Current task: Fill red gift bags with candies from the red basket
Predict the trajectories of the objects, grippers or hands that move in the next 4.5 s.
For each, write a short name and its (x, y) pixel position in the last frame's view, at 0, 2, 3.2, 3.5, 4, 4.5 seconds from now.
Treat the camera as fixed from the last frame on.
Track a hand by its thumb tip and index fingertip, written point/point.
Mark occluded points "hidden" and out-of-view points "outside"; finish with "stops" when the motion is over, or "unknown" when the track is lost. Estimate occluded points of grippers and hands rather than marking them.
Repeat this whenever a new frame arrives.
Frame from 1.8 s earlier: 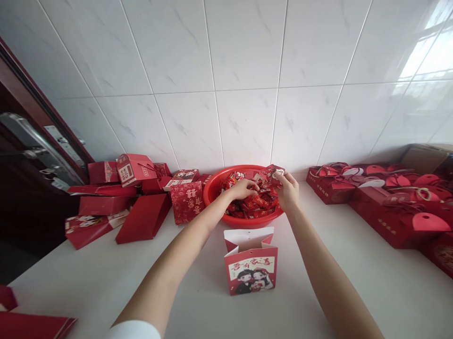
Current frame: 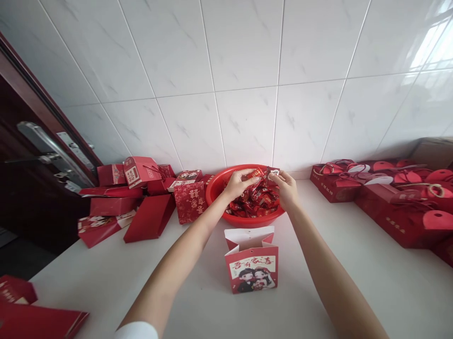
handful of red wrapped candies: (271, 175) (272, 177) (271, 178) (265, 176) (256, 201) (264, 225)
left hand: (260, 178)/(262, 171) (254, 189)/(251, 174) (263, 201)/(255, 201) (251, 183)/(253, 182) (238, 203)/(231, 188) (249, 235)/(254, 235)
right hand: (268, 172)/(271, 174) (270, 171)/(272, 176) (268, 172)/(272, 178) (267, 172)/(267, 173) (261, 202)/(257, 191) (275, 229)/(273, 220)

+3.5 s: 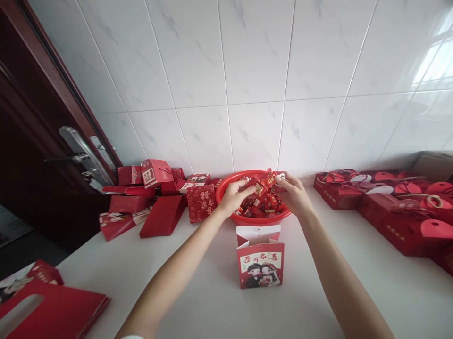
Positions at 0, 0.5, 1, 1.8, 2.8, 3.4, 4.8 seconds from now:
handful of red wrapped candies: (273, 180) (267, 200) (273, 220) (261, 229) (264, 215) hidden hidden
left hand: (260, 186)/(260, 185) (249, 202)/(242, 190) (258, 232)/(262, 233) (260, 254)/(260, 220) (259, 253)/(259, 218) (260, 250)/(262, 221) (260, 234)/(256, 207)
right hand: (274, 177)/(274, 178) (271, 200)/(267, 192) (283, 223)/(281, 216) (258, 232)/(254, 235) (251, 225)/(260, 228) (261, 220)/(257, 223) (275, 233)/(269, 231)

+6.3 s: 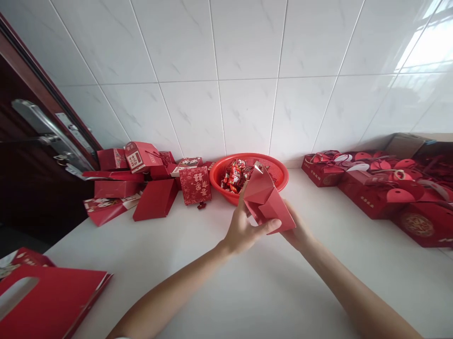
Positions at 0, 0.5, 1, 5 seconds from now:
red gift bag with cartoon wedding couple: (268, 202) (274, 219) (275, 224) (252, 211)
left hand: (282, 223)/(266, 187) (256, 224)/(243, 167) (248, 191)/(245, 194) unknown

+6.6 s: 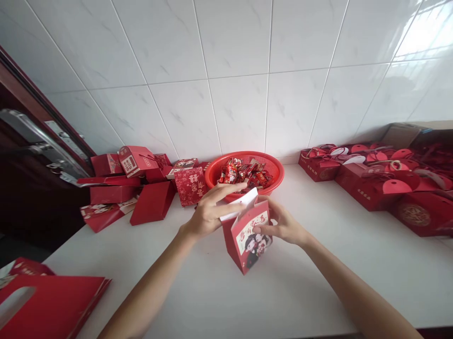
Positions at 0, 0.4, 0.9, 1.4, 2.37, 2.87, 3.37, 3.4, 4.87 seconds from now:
red gift bag with cartoon wedding couple: (248, 233) (246, 216) (248, 224) (249, 224) (390, 210) (414, 214) (403, 220) stops
red floral gift bag with gold characters: (191, 186) (191, 186) (191, 186) (191, 186) (191, 186) (191, 186) (191, 186) (191, 186) (233, 239)
left hand: (238, 208)/(245, 207) (235, 197)/(238, 179) (242, 204)/(242, 199) (244, 206)/(244, 202) (256, 227)/(259, 232) (257, 229)/(259, 236) (234, 205)/(238, 210) (225, 198)/(228, 201) unknown
right hand: (253, 231)/(249, 206) (256, 214)/(263, 211) (264, 201)/(263, 205) (261, 203)/(262, 207) (423, 197)/(427, 201) (446, 206)/(447, 212) (350, 185)/(354, 182) (337, 188)/(340, 185) (240, 268)/(235, 194)

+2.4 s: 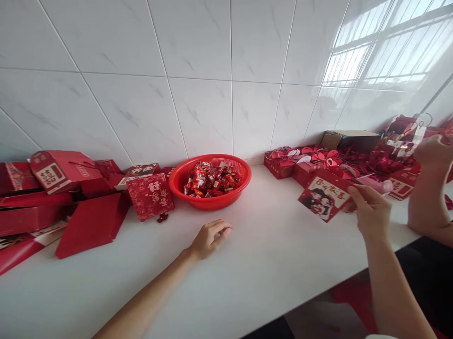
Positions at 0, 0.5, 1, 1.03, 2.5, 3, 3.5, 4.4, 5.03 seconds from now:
red gift bag with cartoon wedding couple: (326, 196) (341, 197) (319, 192) stops
red floral gift bag with gold characters: (151, 196) (151, 196) (151, 196) (151, 196) (202, 246) (217, 232) (214, 226) (213, 234) (213, 234)
left hand: (228, 230)/(231, 234) (229, 232)/(232, 238) (204, 211)/(208, 216) (193, 205)/(197, 208) unknown
right hand: (344, 184)/(347, 187) (357, 189)/(358, 193) (301, 180)/(304, 178) (292, 184)/(294, 181) (212, 275)/(203, 198) (220, 228)/(219, 212) (221, 220)/(220, 215) (237, 180)/(235, 188) (220, 181)/(221, 181)

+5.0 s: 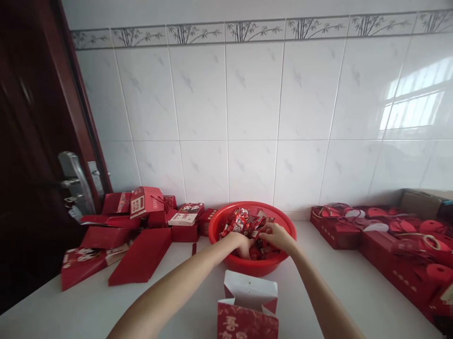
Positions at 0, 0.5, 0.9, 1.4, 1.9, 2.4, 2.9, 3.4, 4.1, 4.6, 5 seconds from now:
handful of red wrapped candies: (263, 231) (266, 232) (266, 228) (262, 225) (265, 227) (272, 224) (267, 221) (276, 220) (276, 222) (268, 219) (268, 220)
right hand: (260, 235)/(262, 235) (263, 230)/(264, 228) (265, 225)/(265, 227) (262, 230)/(264, 224) (263, 230)/(265, 225) (267, 224)/(270, 221) (263, 221)/(263, 221) (274, 208)/(276, 213) (274, 212)/(276, 216) (264, 216)/(271, 224) (264, 219)/(270, 225)

